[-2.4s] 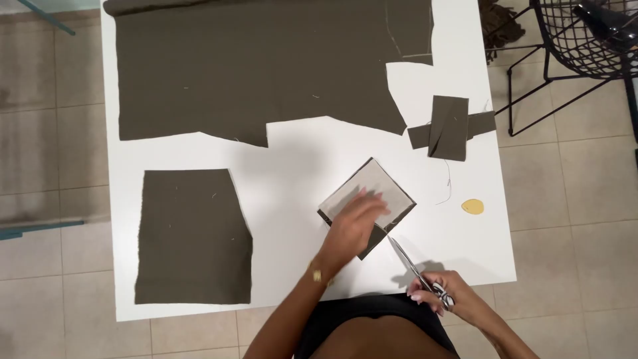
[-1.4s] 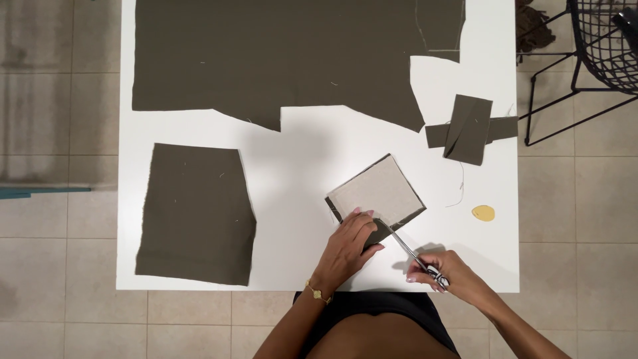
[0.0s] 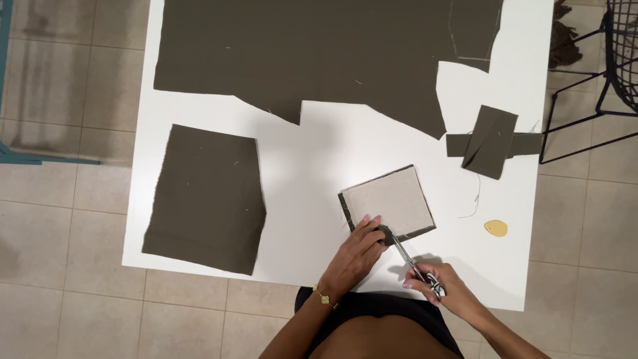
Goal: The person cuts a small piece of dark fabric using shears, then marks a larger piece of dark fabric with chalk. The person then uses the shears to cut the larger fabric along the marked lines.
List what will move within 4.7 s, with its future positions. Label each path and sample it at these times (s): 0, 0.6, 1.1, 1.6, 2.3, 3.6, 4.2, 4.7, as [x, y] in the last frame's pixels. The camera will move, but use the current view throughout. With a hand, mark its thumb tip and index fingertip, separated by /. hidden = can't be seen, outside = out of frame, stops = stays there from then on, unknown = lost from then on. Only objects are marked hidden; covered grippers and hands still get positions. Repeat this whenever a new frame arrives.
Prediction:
metal shears: [418, 270] [418, 261] [426, 254] [427, 242] [426, 239] [478, 316] [414, 278] [382, 271]
small dark fabric piece with beige pattern: [387, 207] [388, 209] [388, 209] [388, 209] [387, 209] [400, 216] [381, 207] [367, 218]
left hand: [383, 244]/[377, 252] [381, 248]/[377, 252] [382, 247]/[378, 247] [382, 247]/[377, 248] [381, 247]/[376, 247] [478, 165]/[492, 159] [399, 201]/[405, 174] [374, 169]/[396, 176]
right hand: [402, 281]/[409, 289] [404, 277]/[413, 282] [417, 274]/[424, 273] [423, 266]/[431, 263] [423, 263]/[431, 260] [457, 322]/[459, 325] [401, 287]/[393, 282] [368, 271]/[374, 243]

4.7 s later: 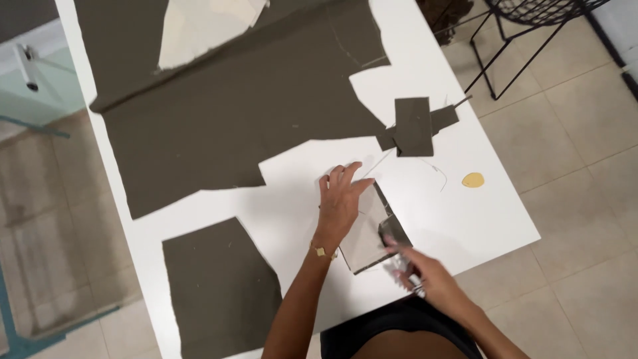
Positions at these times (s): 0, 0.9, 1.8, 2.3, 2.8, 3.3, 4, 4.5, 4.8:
metal shears: [404, 268] [437, 262] [433, 259] [432, 243] [428, 234] [431, 233] [436, 235] stops
small dark fabric piece with beige pattern: [367, 229] [376, 235] [386, 243] [392, 237] [386, 236] [384, 234] [388, 236] stops
left hand: [349, 186]/[370, 182] [417, 152]/[407, 115] [389, 225]/[357, 211] [402, 218]/[386, 225] [384, 222]/[359, 233] [389, 219]/[346, 219] [391, 224]/[344, 221] [395, 229]/[352, 225] [398, 227]/[350, 222]
right hand: [392, 275]/[384, 249] [425, 277]/[422, 270] [424, 281]/[434, 275] [428, 272]/[434, 256] [432, 263]/[435, 246] [435, 263]/[438, 244] [441, 263]/[454, 245] [437, 264]/[434, 241] [440, 260]/[442, 241]

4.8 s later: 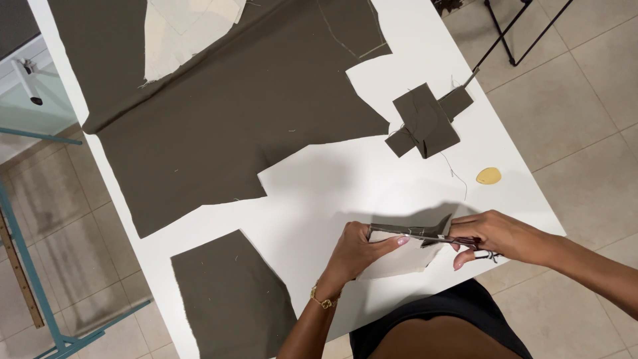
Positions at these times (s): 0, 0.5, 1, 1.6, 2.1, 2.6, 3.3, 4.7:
metal shears: [449, 240] [441, 239] [438, 237] [437, 238] [441, 228] [435, 234] [460, 271] [435, 256]
small dark fabric piece with beige pattern: [399, 250] [402, 251] [407, 251] [410, 253] [414, 252] [369, 263] [363, 251] [365, 248]
thin dark fabric strip: hidden hidden [402, 228] [402, 225] [397, 210] [406, 215] [440, 174] [440, 174]
left hand: [406, 241]/[353, 238] [411, 243]/[360, 238] [418, 243]/[380, 247] [427, 245]/[379, 242] [425, 242]/[383, 243] [379, 234]/[345, 245] [377, 263]/[359, 238] [396, 268]/[349, 237]
right hand: [454, 269]/[455, 248] [448, 266]/[448, 246] [440, 266]/[449, 245] [437, 266]/[455, 241] [439, 257]/[447, 242] [430, 250]/[420, 226] [459, 297]/[447, 278] [432, 279]/[439, 277]

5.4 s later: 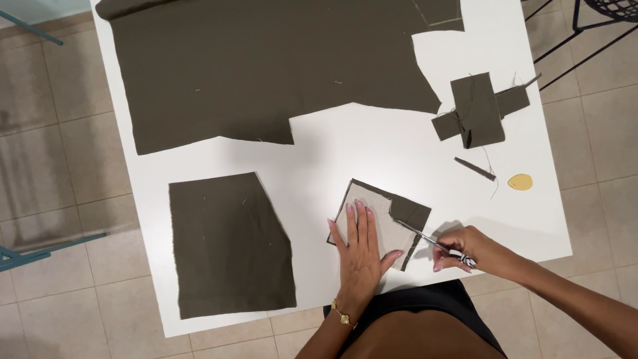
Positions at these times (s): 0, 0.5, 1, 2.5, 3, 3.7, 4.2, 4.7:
metal shears: [441, 247] [434, 252] [422, 253] [409, 250] [404, 245] [424, 231] [480, 214] [420, 224]
small dark fabric piece with beige pattern: [380, 224] [378, 225] [377, 227] [375, 236] [374, 236] [376, 236] [381, 228] [380, 227]
dark fabric offcut with rounded corner: hidden hidden [408, 210] [408, 210] [408, 210] [410, 205] [473, 179] [479, 177]
left hand: [405, 250]/[369, 209] [406, 250]/[369, 208] [380, 238]/[371, 209] [379, 251]/[375, 218] [381, 252]/[377, 220] [380, 249]/[378, 219] [357, 227]/[383, 207] [379, 205]/[353, 181]
right hand: [430, 268]/[439, 268] [421, 267]/[431, 272] [408, 270]/[415, 274] [391, 259]/[402, 273] [386, 251]/[405, 269] [414, 239]/[406, 238] [468, 217]/[467, 193] [422, 215]/[400, 216]

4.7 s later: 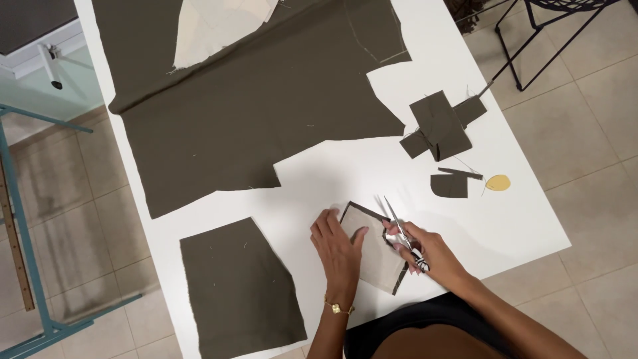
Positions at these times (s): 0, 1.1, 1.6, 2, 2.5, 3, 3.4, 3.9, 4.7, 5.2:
metal shears: [406, 239] [427, 252] [427, 249] [430, 251] [426, 249] [423, 249] [418, 247] [411, 246] stops
small dark fabric piece with beige pattern: [371, 248] [380, 262] [380, 263] [381, 263] [383, 263] [387, 264] stops
left hand: [366, 227]/[337, 210] [381, 235]/[380, 228] [381, 234]/[380, 227] [381, 238]/[381, 231] [384, 240]/[383, 236] [393, 238]/[387, 242] [399, 237]/[392, 242] [401, 239]/[397, 242] [375, 241]/[375, 239] [371, 243]/[373, 242]
right hand: [405, 231]/[387, 234] [428, 286]/[428, 266] [429, 281]/[432, 263] [434, 285]/[436, 266] [429, 280]/[433, 263] [425, 280]/[428, 263] [419, 279]/[422, 261] [416, 274]/[412, 256] [412, 266]/[403, 243] [412, 270]/[405, 245]

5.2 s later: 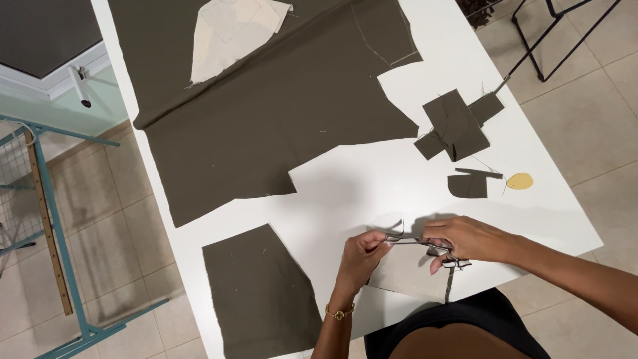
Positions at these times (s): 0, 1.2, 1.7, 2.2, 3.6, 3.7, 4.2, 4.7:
metal shears: [431, 246] [431, 246] [431, 245] [431, 245] [474, 312] [471, 311] [455, 303] [456, 306]
small dark fabric piece with beige pattern: [410, 269] [412, 270] [412, 269] [413, 270] [385, 264] stops
thin dark fabric strip: [396, 228] [397, 232] [400, 235] [396, 222] [446, 198] stops
left hand: [388, 246]/[391, 245] [398, 243]/[396, 246] [394, 245]/[392, 250] [400, 243]/[384, 257] [417, 272]/[423, 252] [415, 271]/[423, 253] [418, 270]/[416, 251] [416, 268]/[412, 250]
right hand: [431, 273]/[423, 247] [429, 270]/[419, 246] [431, 270]/[428, 250] [434, 262]/[429, 246] [464, 332]/[479, 335] [458, 329]/[465, 330] [433, 310]/[448, 319] [434, 314]/[448, 321]

